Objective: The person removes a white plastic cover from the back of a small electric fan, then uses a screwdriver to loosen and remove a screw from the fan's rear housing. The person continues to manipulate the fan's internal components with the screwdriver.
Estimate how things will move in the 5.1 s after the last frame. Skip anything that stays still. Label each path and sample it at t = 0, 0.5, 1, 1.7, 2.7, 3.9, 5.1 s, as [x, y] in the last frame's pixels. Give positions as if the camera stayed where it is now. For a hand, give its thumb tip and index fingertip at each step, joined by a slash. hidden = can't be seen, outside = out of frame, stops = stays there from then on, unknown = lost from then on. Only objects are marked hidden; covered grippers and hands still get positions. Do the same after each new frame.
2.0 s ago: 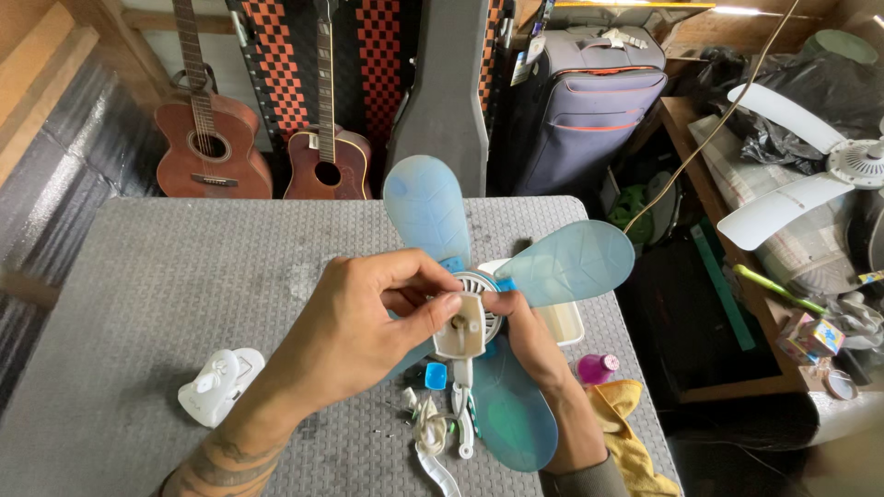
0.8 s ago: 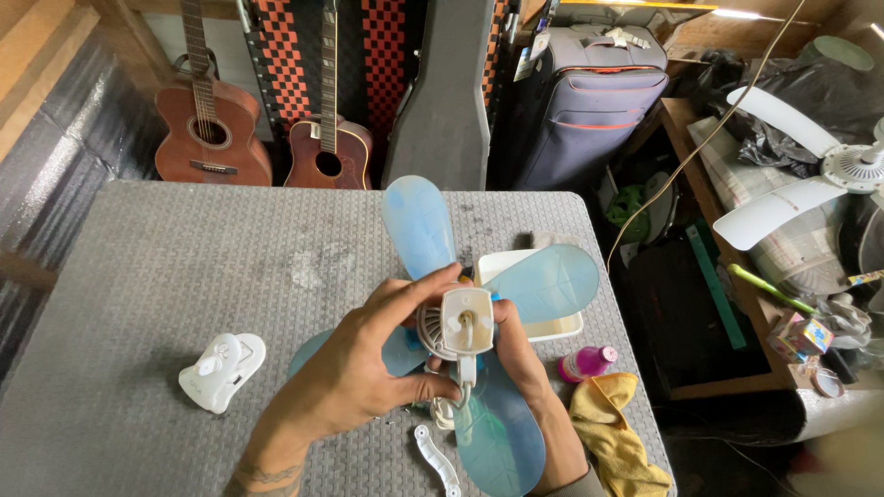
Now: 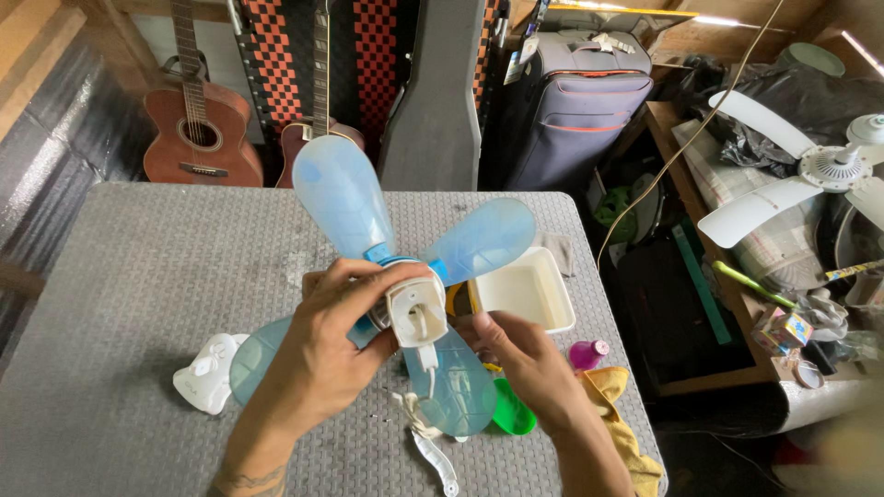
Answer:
small fan with blue blades: [409, 301] [409, 302] [412, 280] [421, 250] [423, 244] [424, 235] [444, 241]
left hand: [416, 338]/[420, 270] [405, 337]/[425, 266] [410, 317]/[428, 241] [416, 280]/[430, 209] [416, 270]/[420, 198] [426, 266]/[428, 198] [436, 260]/[452, 217]
right hand: [476, 314]/[457, 324] [450, 338]/[439, 288] [448, 297]/[429, 266] [451, 258]/[447, 234] [424, 263]/[437, 208] [464, 258]/[459, 238] [478, 262]/[485, 242]

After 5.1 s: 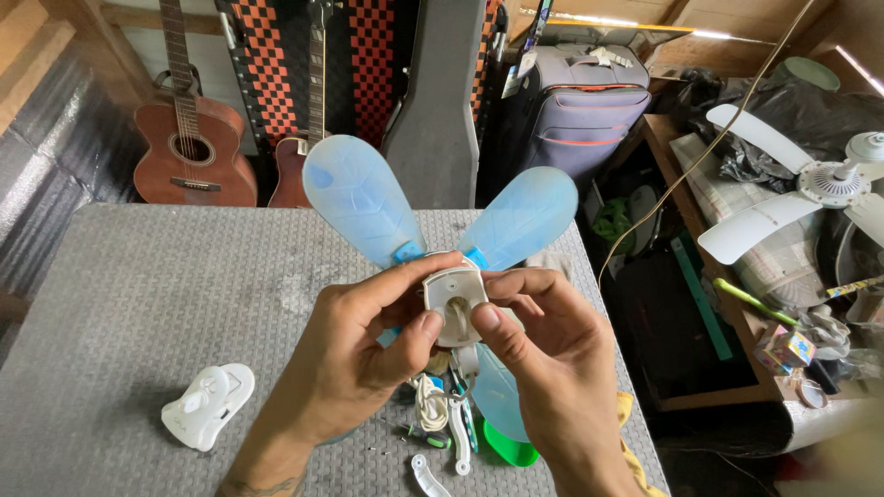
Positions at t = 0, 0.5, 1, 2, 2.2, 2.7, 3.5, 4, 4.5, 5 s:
small fan with blue blades: [447, 293] [453, 290] [461, 299] [465, 290] [467, 286] [467, 282] stops
left hand: [439, 316]/[455, 265] [455, 338]/[466, 257] [462, 323]/[473, 275] [471, 332]/[481, 265] [473, 331]/[481, 257] [466, 315]/[478, 256] [470, 307]/[477, 245] [479, 307]/[482, 245] [475, 300]/[484, 249] [469, 305]/[483, 252]
right hand: [485, 317]/[491, 293] [496, 310]/[499, 299] [505, 305]/[504, 296] [509, 312]/[505, 294] [515, 315]/[509, 288] [505, 321]/[505, 292] [524, 294]/[512, 273] [515, 289]/[508, 270] [513, 291]/[508, 278] [499, 301]/[504, 285]

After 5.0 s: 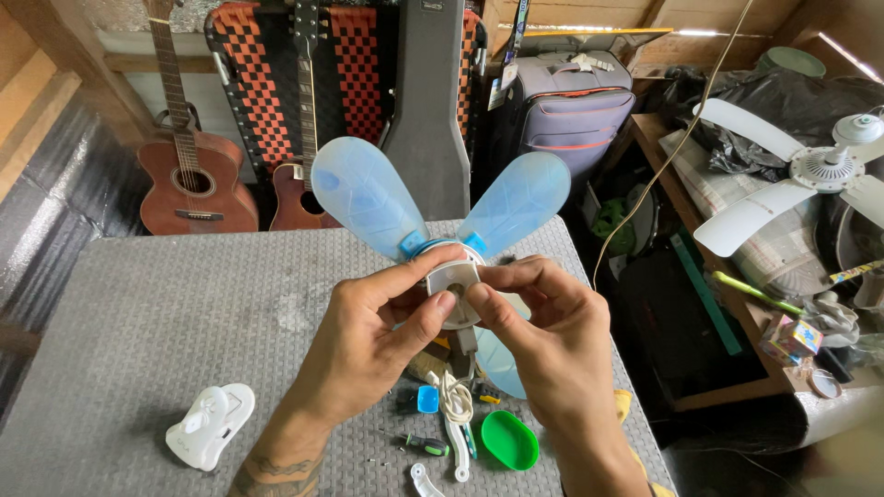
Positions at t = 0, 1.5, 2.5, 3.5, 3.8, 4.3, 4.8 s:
small fan with blue blades: [447, 279] [454, 269] [460, 263] [463, 262] [462, 262] [465, 270] [463, 272]
left hand: [445, 303]/[459, 253] [468, 300]/[470, 239] [473, 319]/[482, 252] [490, 325]/[496, 266] [486, 324]/[492, 267] [475, 312]/[485, 258] [476, 310]/[483, 262]
right hand: [476, 297]/[482, 282] [499, 287]/[487, 262] [497, 306]/[488, 259] [502, 299]/[496, 258] [503, 296]/[494, 263] [498, 286]/[487, 263] [499, 290]/[485, 267]

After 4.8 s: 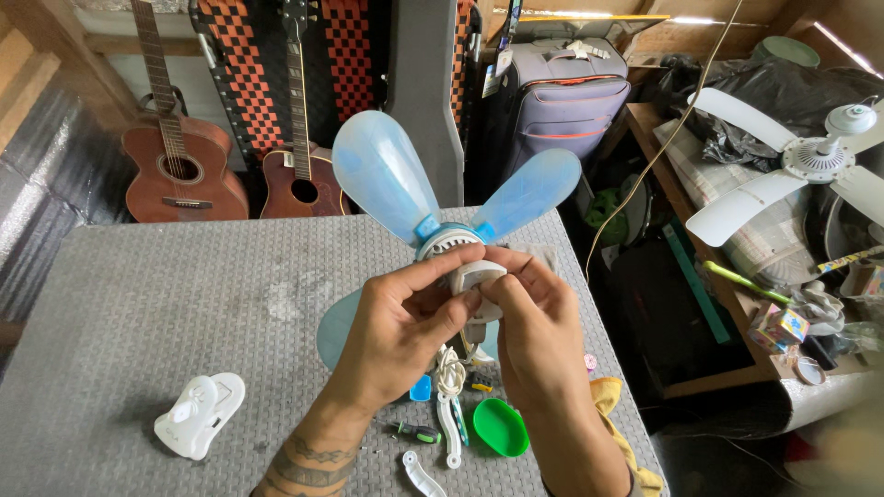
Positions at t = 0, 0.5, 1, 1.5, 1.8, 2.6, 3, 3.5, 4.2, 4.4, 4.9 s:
small fan with blue blades: [457, 262] [448, 281] [425, 293] [355, 315] [289, 338] [237, 378] [261, 363] [263, 354] [318, 346] stops
tiny metal screw: hidden hidden hidden hidden hidden hidden hidden [436, 363] [338, 357] hidden hidden
left hand: [470, 302]/[478, 252] [447, 287]/[461, 254] [427, 302]/[437, 265] [355, 323]/[359, 287] [287, 348]/[291, 313] [238, 385]/[243, 350] [276, 382]/[276, 344] [263, 371]/[272, 326] [339, 375]/[342, 325] [348, 377]/[348, 324] [357, 380]/[356, 321]
right hand: [494, 281]/[480, 257] [473, 273]/[449, 264] [462, 291]/[435, 275] [457, 300]/[441, 298] [437, 375]/[434, 369] [392, 445]/[398, 440] [391, 432]/[397, 424] [438, 364]/[439, 357] [346, 364]/[347, 345] [352, 357]/[350, 340] [362, 358]/[357, 343]

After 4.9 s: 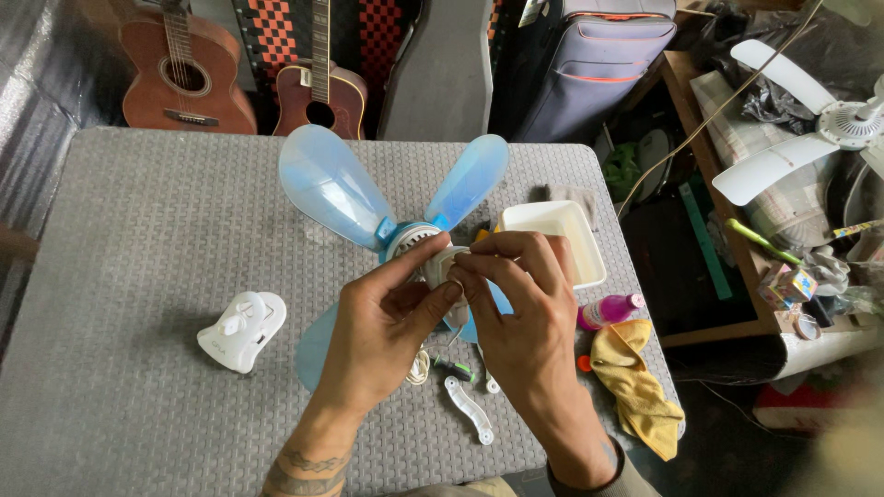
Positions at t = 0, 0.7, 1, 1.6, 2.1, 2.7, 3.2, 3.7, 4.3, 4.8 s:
small fan with blue blades: [421, 254] [420, 265] [421, 267] [422, 269] [431, 280] [430, 279] [425, 276] [426, 280] [357, 277] [362, 276]
left hand: [454, 295]/[448, 237] [449, 296]/[444, 246] [445, 299]/[443, 249] [442, 300]/[448, 260] [447, 319]/[450, 259] [448, 305]/[450, 265] [456, 294]/[444, 265] [441, 286]/[436, 265] [369, 281]/[362, 262] [374, 281]/[364, 262]
right hand: [465, 273]/[465, 256] [472, 266]/[480, 252] [458, 281]/[462, 255] [455, 279]/[460, 267] [456, 278]/[468, 278] [457, 283]/[468, 283] [460, 283]/[466, 280] [482, 276]/[460, 267] [464, 357]/[461, 346] [445, 371]/[450, 356]

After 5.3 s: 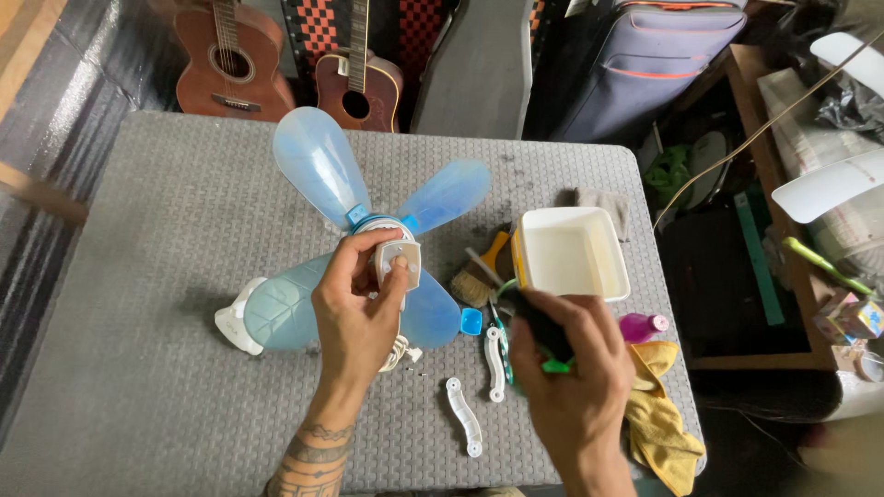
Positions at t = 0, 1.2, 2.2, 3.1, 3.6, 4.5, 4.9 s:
small fan with blue blades: [387, 248] [415, 227] [421, 223] [422, 216] [422, 218] [428, 216] [433, 213]
black and green screwdriver: hidden [606, 274] [606, 279] hidden hidden [673, 313] hidden
tiny metal screw: hidden [439, 234] [456, 224] [464, 223] [464, 227] [470, 230] [477, 234]
left hand: [403, 259]/[394, 236] [442, 243]/[432, 215] [462, 233]/[443, 207] [472, 234]/[451, 205] [473, 237]/[456, 210] [477, 241]/[457, 212] [483, 244]/[466, 214]
right hand: [521, 323]/[537, 297] [498, 312]/[513, 276] [505, 300]/[528, 267] [520, 284]/[533, 279] [541, 292]/[549, 272] [543, 290]/[574, 267] [548, 302]/[568, 280]

